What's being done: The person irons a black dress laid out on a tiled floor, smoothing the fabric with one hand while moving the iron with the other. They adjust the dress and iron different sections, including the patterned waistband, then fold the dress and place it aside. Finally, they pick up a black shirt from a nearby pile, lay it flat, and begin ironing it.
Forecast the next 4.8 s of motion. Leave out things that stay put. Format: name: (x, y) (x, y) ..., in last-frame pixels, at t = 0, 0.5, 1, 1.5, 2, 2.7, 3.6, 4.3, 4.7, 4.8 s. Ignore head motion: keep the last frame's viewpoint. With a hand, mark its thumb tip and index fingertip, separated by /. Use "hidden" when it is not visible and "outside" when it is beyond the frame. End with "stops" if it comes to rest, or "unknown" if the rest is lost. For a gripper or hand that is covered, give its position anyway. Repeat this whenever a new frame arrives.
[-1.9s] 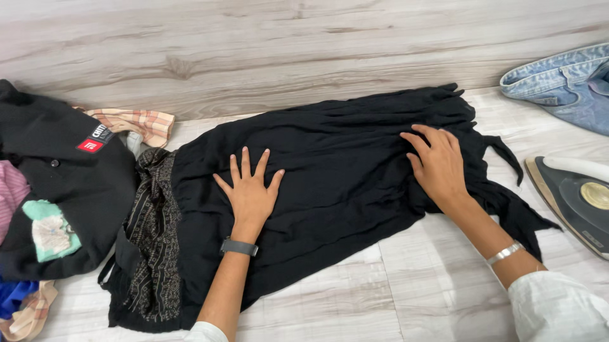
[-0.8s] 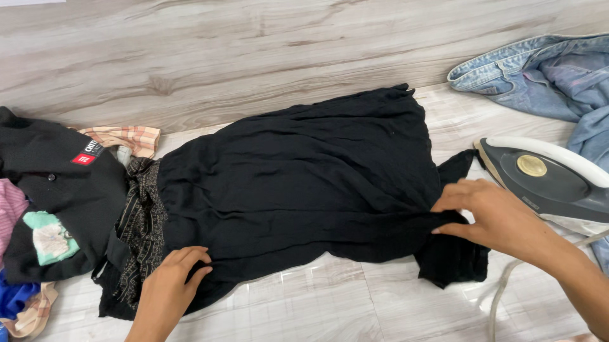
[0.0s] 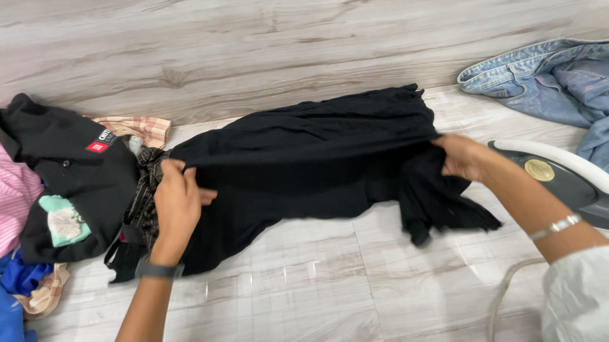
black dress with patterned top: (300, 171) (331, 71) (335, 187) (337, 193) (323, 164) (319, 162) (310, 168) (322, 198) stops
grey iron with white handle: (552, 179) (552, 179) (552, 179) (565, 170) (323, 199) (304, 203) (348, 246) (398, 164) (399, 238) (408, 225)
left hand: (191, 165)/(185, 166) (172, 118)/(162, 115) (239, 234)/(232, 221) (287, 186)/(279, 166) (247, 184)/(249, 164) (241, 186)/(243, 168) (331, 188)/(335, 173) (312, 198)/(312, 176) (306, 196)/(310, 175) (306, 196)/(309, 176)
right hand: (431, 139)/(419, 147) (524, 82)/(511, 60) (557, 179)/(585, 136) (577, 168)/(588, 155) (337, 197)/(336, 176) (293, 196)/(310, 181) (341, 236)/(355, 227) (398, 138)/(410, 144) (407, 220)/(413, 218) (416, 205)/(422, 204)

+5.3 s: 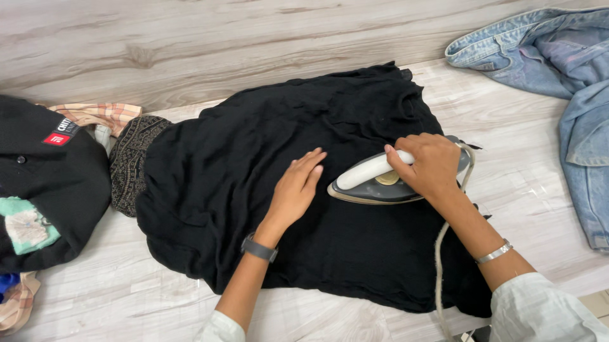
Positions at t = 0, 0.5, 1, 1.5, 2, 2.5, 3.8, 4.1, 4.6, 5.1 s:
black dress with patterned top: (319, 201) (282, 186) (274, 181) (287, 184) (300, 187) (312, 190) (340, 183) (341, 207) (338, 214) (338, 202)
grey iron with white handle: (390, 176) (396, 246) (386, 186) (403, 245) (401, 208) (408, 248) (467, 173) (394, 182) (323, 167) (329, 155)
left hand: (318, 168)/(321, 155) (334, 177)/(334, 157) (325, 172)/(326, 152) unknown
right hand: (387, 148)/(396, 152) (398, 229)/(406, 224) (390, 160)/(397, 163) (409, 228)/(415, 225) (402, 183)/(410, 186) (415, 229)/(421, 225) (480, 160)/(498, 157) (395, 174)/(411, 164) (315, 152)/(334, 145) (324, 125)/(338, 132)

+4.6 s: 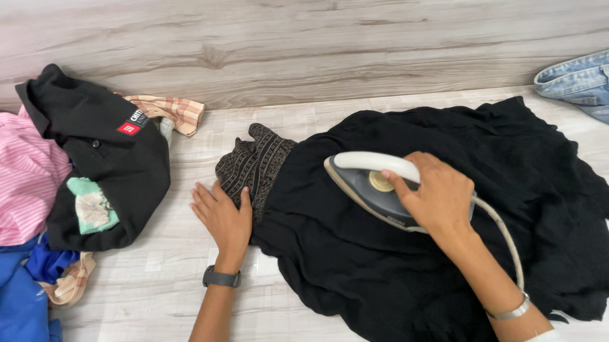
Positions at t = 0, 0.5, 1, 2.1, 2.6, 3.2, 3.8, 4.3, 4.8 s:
black dress with patterned top: (395, 237) (398, 225) (416, 234) (433, 231) (405, 261) (369, 260) (339, 217) (377, 238) (361, 249)
grey iron with white handle: (385, 185) (394, 173) (412, 190) (417, 186) (417, 186) (417, 186) (417, 186) (409, 197) (322, 200)
left hand: (244, 190)/(219, 182) (219, 174)/(235, 169) (197, 47)/(178, 21) (257, 59)/(263, 64) (116, 119)/(124, 114) (182, 164)/(182, 164) (223, 154)/(218, 153) (255, 197)/(239, 172) (226, 205)/(209, 185)
right hand: (385, 171)/(406, 166) (399, 144)/(411, 152) (410, 158)/(419, 160) (337, 197)/(348, 188) (334, 242)/(341, 239) (297, 240)/(295, 241) (335, 148)/(333, 129) (391, 215)/(403, 193) (305, 196)/(294, 162)

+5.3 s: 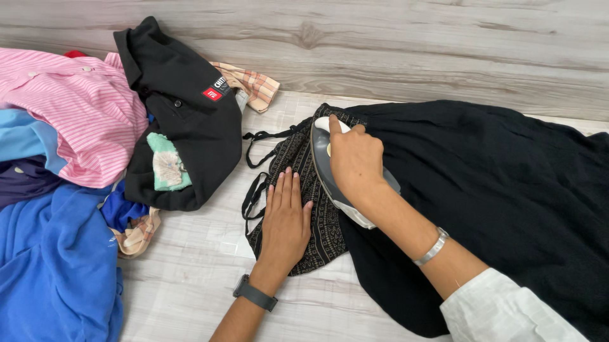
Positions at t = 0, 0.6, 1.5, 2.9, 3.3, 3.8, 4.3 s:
black dress with patterned top: (438, 204) (445, 198) (424, 237) (464, 210) (441, 244) (469, 269) (450, 206)
grey iron with white handle: (338, 166) (339, 165) (365, 197) (362, 231) (451, 200) (470, 231) (472, 255)
left hand: (309, 201)/(294, 174) (305, 201)/(286, 174) (294, 195)/(278, 171) (295, 192)/(292, 172) (297, 194)/(294, 170) (343, 186)/(332, 166) (378, 177)/(373, 152)
right hand: (337, 142)/(334, 114) (324, 149)/(317, 125) (350, 193)/(333, 173) (354, 237)/(330, 213) (448, 190)/(434, 161) (473, 237)/(452, 212) (483, 262)/(459, 229)

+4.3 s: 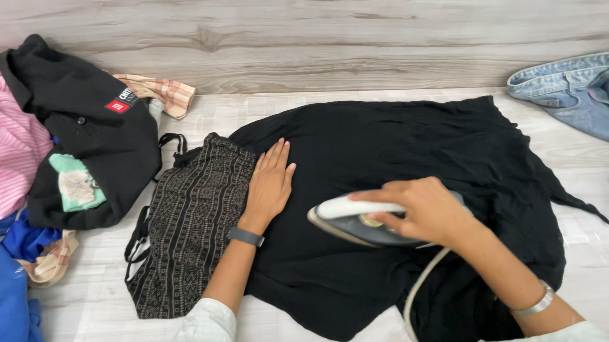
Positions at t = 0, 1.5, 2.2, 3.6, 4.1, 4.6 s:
black dress with patterned top: (357, 181) (343, 211) (343, 216) (336, 214) (358, 221) (361, 219)
grey iron with white handle: (376, 219) (383, 137) (414, 150) (472, 153) (462, 169) (474, 123)
left hand: (292, 164)/(286, 142) (288, 167)/(275, 145) (286, 168)/(270, 145) (261, 170)/(253, 146) (380, 172)/(373, 142) (374, 175)/(368, 146)
right hand: (371, 219)/(352, 195) (376, 109)/(380, 88) (403, 126)/(408, 103) (466, 125)/(472, 106) (450, 155)/(441, 130) (472, 94)/(480, 77)

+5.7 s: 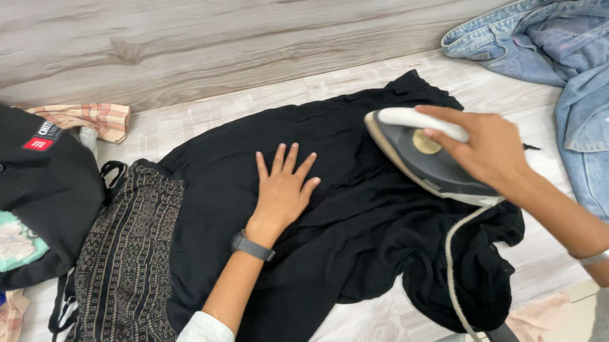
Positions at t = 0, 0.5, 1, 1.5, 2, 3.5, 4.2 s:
black dress with patterned top: (309, 223) (290, 214) (265, 201) (269, 206) (272, 203) (294, 229) (293, 217)
grey iron with white handle: (430, 152) (317, 158) (297, 226) (383, 160) (307, 220) (408, 226) (400, 209)
left hand: (314, 178)/(310, 151) (254, 147)/(250, 128) (241, 143)/(235, 120) (236, 151)/(226, 125) (274, 175)/(276, 148) (312, 173)/(316, 157) (288, 158)/(277, 133)
right hand: (423, 136)/(419, 111) (299, 149)/(309, 127) (280, 233)/(295, 218) (368, 141)/(379, 137) (286, 221)/(308, 207) (393, 212)/(407, 204) (384, 189)/(399, 189)

